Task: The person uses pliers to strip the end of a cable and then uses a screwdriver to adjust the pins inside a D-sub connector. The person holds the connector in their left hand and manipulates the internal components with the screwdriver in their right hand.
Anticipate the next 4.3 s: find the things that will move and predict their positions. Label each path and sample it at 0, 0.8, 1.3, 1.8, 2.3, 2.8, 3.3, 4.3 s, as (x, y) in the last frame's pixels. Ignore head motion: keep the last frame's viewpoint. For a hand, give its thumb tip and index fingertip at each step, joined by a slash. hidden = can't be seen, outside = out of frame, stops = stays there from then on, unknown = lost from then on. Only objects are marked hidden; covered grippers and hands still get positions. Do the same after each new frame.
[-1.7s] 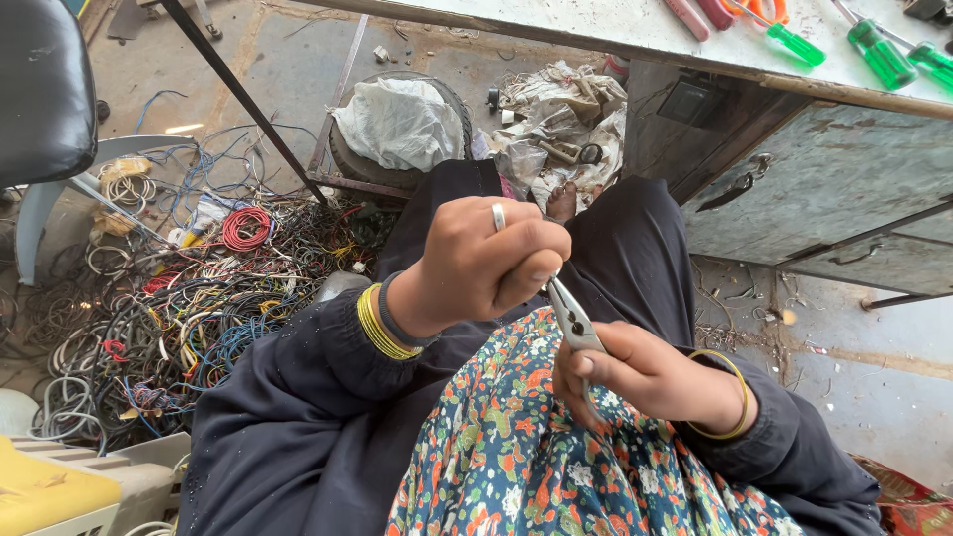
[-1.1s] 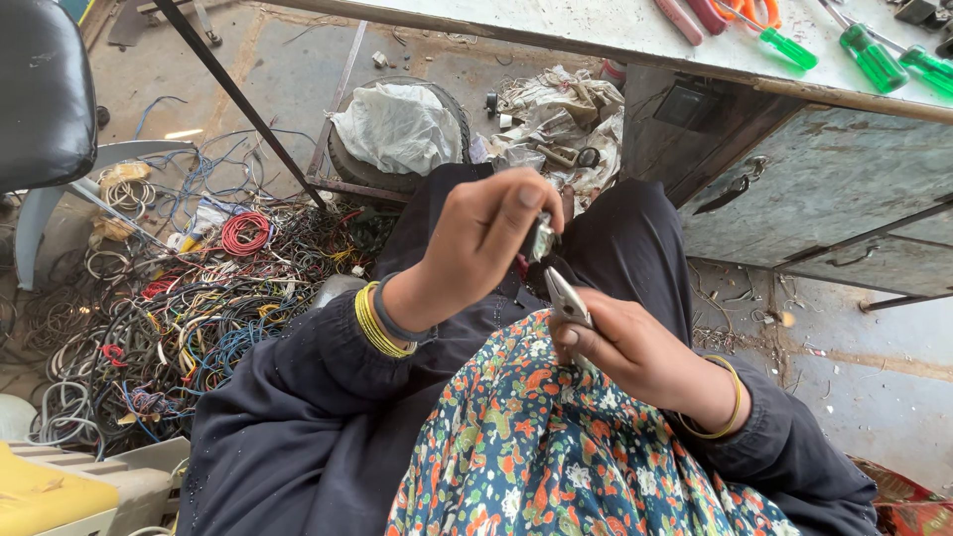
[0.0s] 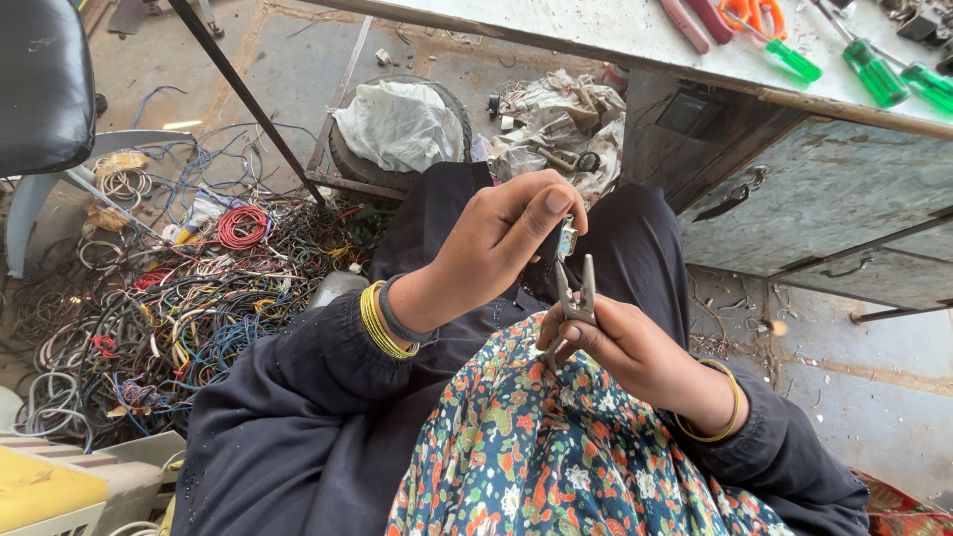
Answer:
grey needle-nose pliers: (576, 316) (586, 308) (595, 308) (615, 299) (607, 298) (602, 301) (622, 302) (610, 294)
black D-sub connector: (560, 240) hidden hidden (602, 226) (590, 209) (603, 211) (583, 213) (604, 195)
left hand: (560, 195)/(578, 229) (583, 235)/(572, 221) (597, 232)/(586, 221) (656, 214)/(617, 207) (638, 194)/(606, 197) (616, 174)/(608, 207) (599, 145)/(608, 215) (602, 157)/(622, 189)
right hand: (571, 324)/(548, 327) (576, 321)/(549, 318) (586, 325)/(551, 317) (613, 306)/(582, 331) (624, 297)/(598, 348) (623, 300)/(597, 357) (646, 313)/(620, 368) (615, 294)/(557, 312)

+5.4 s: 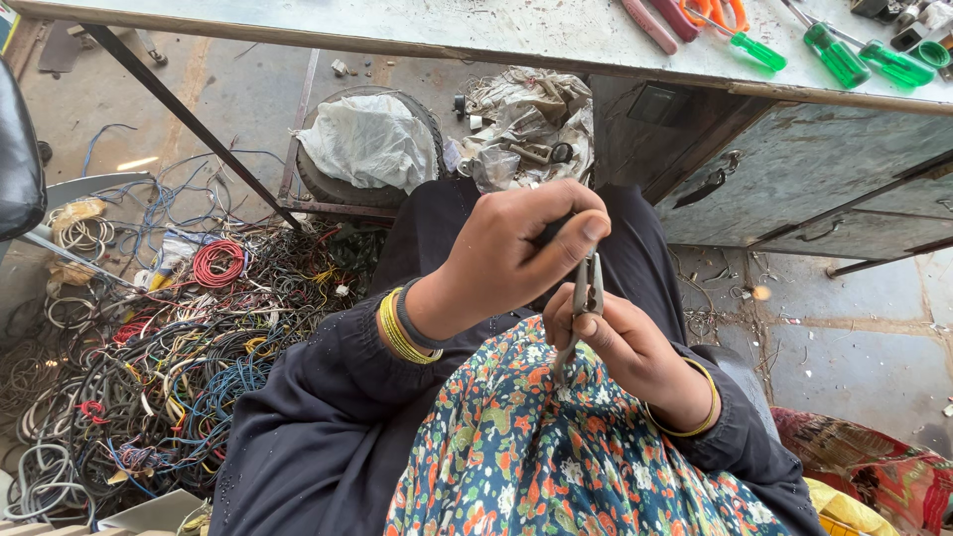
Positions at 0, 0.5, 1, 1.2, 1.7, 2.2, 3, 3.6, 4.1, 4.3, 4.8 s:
grey needle-nose pliers: (584, 311) (586, 307) (577, 311) (575, 315) (581, 326) (586, 332) (586, 19) (589, 7) stops
black D-sub connector: (560, 232) (576, 236) (553, 229) (552, 233) (561, 247) (570, 260) (522, 130) (479, 119) (503, 157) (517, 174) (515, 190)
green-handled screwdriver: (736, 37) (736, 37) (736, 37) (736, 37) (736, 37) (736, 37) (736, 37) (739, 47) (688, 170) (636, 261) (622, 264)
left hand: (601, 220)/(598, 219) (589, 207)/(594, 210) (588, 216)/(587, 215) (591, 229)/(588, 224) (597, 234)/(589, 238) (565, 208)/(591, 258) (510, 131)/(529, 105) (452, 107)/(491, 99) (477, 143)/(523, 143) (495, 179)/(528, 154) (519, 214)/(518, 164)
right hand: (583, 317)/(559, 335) (590, 311)/(537, 306) (583, 324)/(545, 329) (575, 323)/(530, 322) (585, 334)/(558, 361) (602, 328)/(596, 397) (576, 36)/(594, 24) (740, 57)/(747, 36) (695, 185)/(691, 145) (638, 268)/(628, 223) (630, 277)/(619, 233)

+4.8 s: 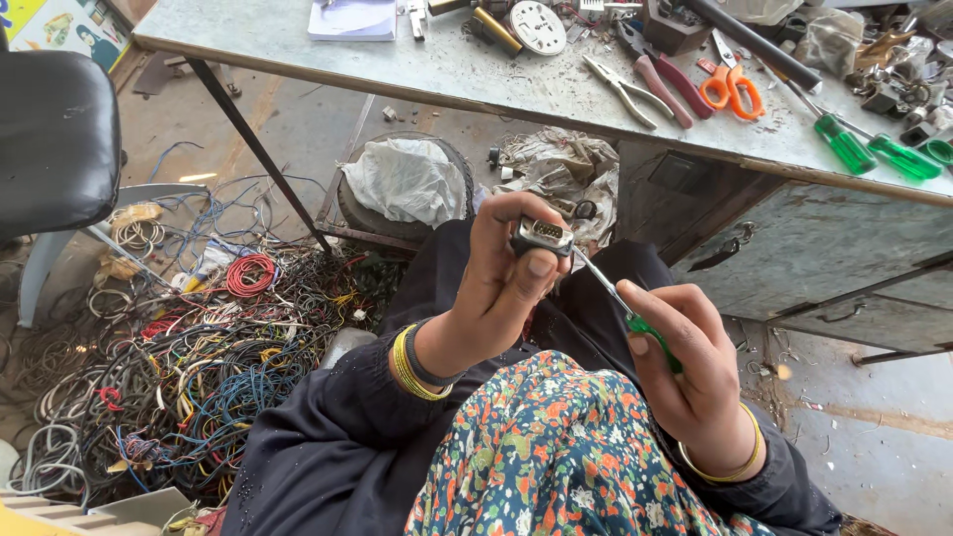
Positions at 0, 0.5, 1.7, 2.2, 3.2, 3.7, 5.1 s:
black D-sub connector: (542, 238) (563, 246) (560, 248) (567, 251) (564, 238) (545, 236) (558, 262)
green-handled screwdriver: (633, 317) (655, 323) (657, 323) (658, 319) (664, 298) (667, 292) (678, 343)
left hand: (543, 259)/(547, 216) (573, 269)/(566, 223) (575, 266)/(585, 221) (586, 270)/(591, 213) (578, 253)/(583, 211) (558, 249)/(567, 204) (564, 268)/(597, 284)
right hand: (640, 330)/(632, 287) (659, 333)/(650, 288) (670, 346)/(651, 299) (665, 352)/(645, 305) (642, 329)/(626, 280) (612, 316)/(607, 273) (695, 374)/(676, 326)

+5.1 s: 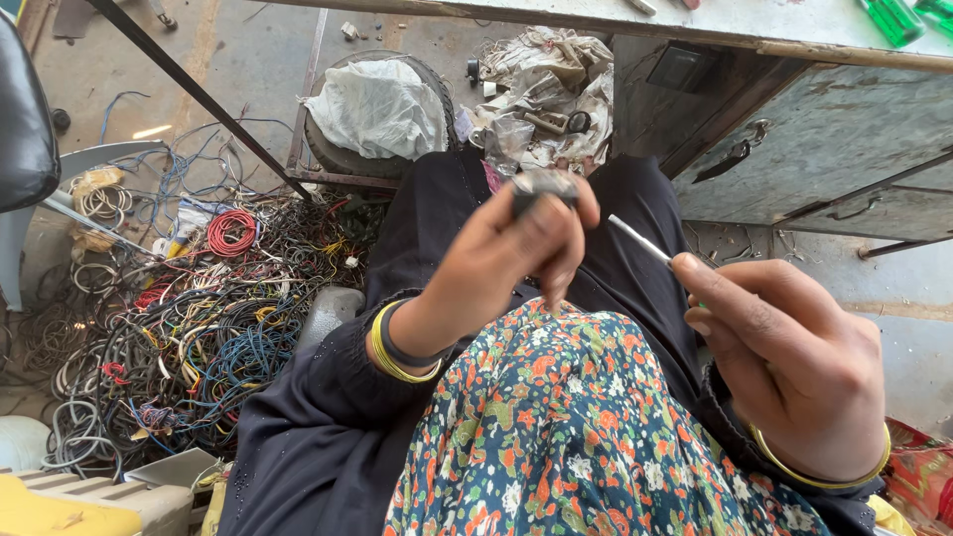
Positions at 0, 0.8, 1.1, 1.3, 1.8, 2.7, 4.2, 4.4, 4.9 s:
black D-sub connector: (542, 194) (569, 195) (576, 217) (577, 219) (615, 278) (614, 288) (618, 285) (620, 283) (626, 313)
green-handled screwdriver: (694, 281) (680, 277) (691, 281) (690, 284) (728, 324) (724, 328) (726, 342) (728, 340) (745, 348)
left hand: (549, 201)/(591, 215) (585, 210)/(615, 200) (604, 237)/(615, 210) (604, 239)/(612, 212) (632, 296)/(628, 264) (639, 306)/(639, 280) (629, 311)/(643, 312) (634, 311)/(643, 314) (621, 316)/(667, 292)
right hand: (712, 310)/(690, 258) (693, 303)/(672, 252) (706, 309)/(683, 262) (701, 310)/(680, 267) (746, 367)/(714, 313) (727, 354)/(712, 308) (750, 390)/(716, 321) (753, 395)/(718, 319) (751, 394)/(731, 324)

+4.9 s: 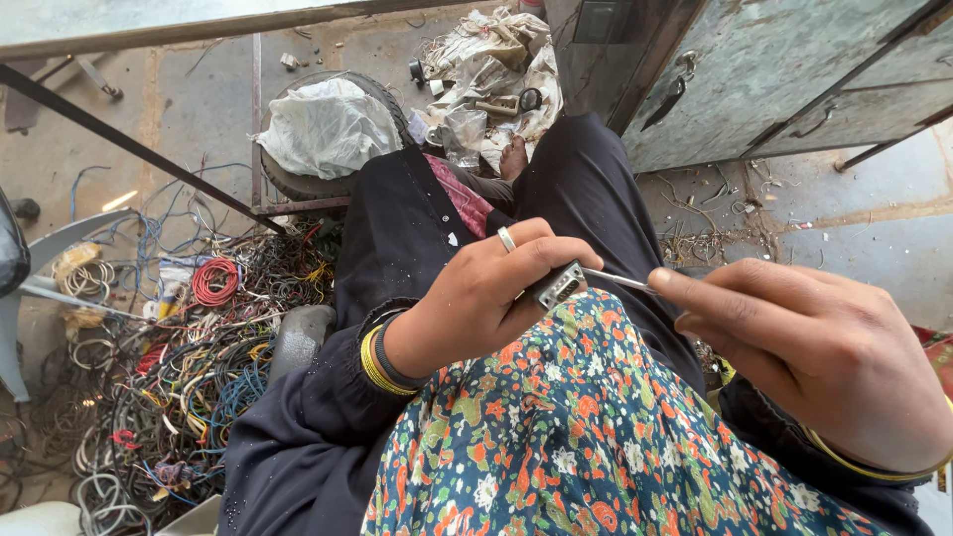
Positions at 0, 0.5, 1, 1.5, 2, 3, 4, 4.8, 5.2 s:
black D-sub connector: (558, 286) (532, 248) (571, 243) (524, 222) (531, 245) (526, 245) (521, 229) (497, 234) (484, 233)
green-handled screwdriver: (682, 298) (707, 281) (613, 246) (652, 271) (659, 286) (631, 282) (629, 271) (589, 286) (560, 288)
left hand: (558, 289)/(591, 257) (574, 258)/(583, 202) (577, 277)/(590, 216) (536, 248)/(558, 222) (543, 273)/(562, 260) (545, 269)/(546, 249) (525, 246)/(537, 236) (472, 245)/(516, 244) (463, 249)/(508, 242)
right hand: (697, 342)/(663, 277) (693, 301)/(683, 244) (592, 259)/(600, 231) (641, 289)/(630, 234) (669, 318)/(639, 262) (647, 317)/(611, 258) (643, 307)/(607, 251) (587, 309)/(567, 253) (543, 307)/(537, 256)

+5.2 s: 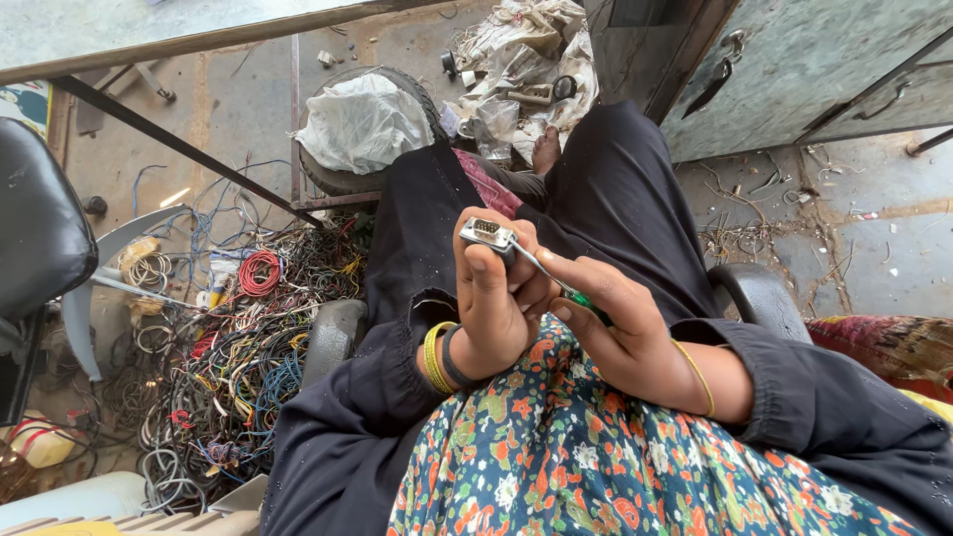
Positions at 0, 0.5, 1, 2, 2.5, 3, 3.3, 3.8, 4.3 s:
black D-sub connector: (488, 237) (488, 231) (493, 213) (521, 236) (501, 218) (514, 197) (503, 191) (467, 209) (506, 249)
green-handled screwdriver: (570, 290) (569, 286) (569, 273) (620, 279) (585, 292) (597, 278) (566, 271) (641, 301) (621, 303)
left hand: (467, 254)/(514, 245) (483, 256)/(515, 235) (497, 229)/(513, 210) (516, 264)/(542, 250) (510, 240)/(523, 215) (538, 207)/(520, 185) (528, 197)/(512, 178) (448, 221)/(491, 223) (493, 266)/(525, 261)
right hand: (554, 309)/(544, 258) (560, 305)/(546, 255) (556, 295)/(553, 241) (613, 312)/(582, 250) (598, 284)/(544, 244) (617, 257)/(564, 224) (582, 257)/(537, 223) (638, 327)/(604, 264) (639, 341)/(601, 283)

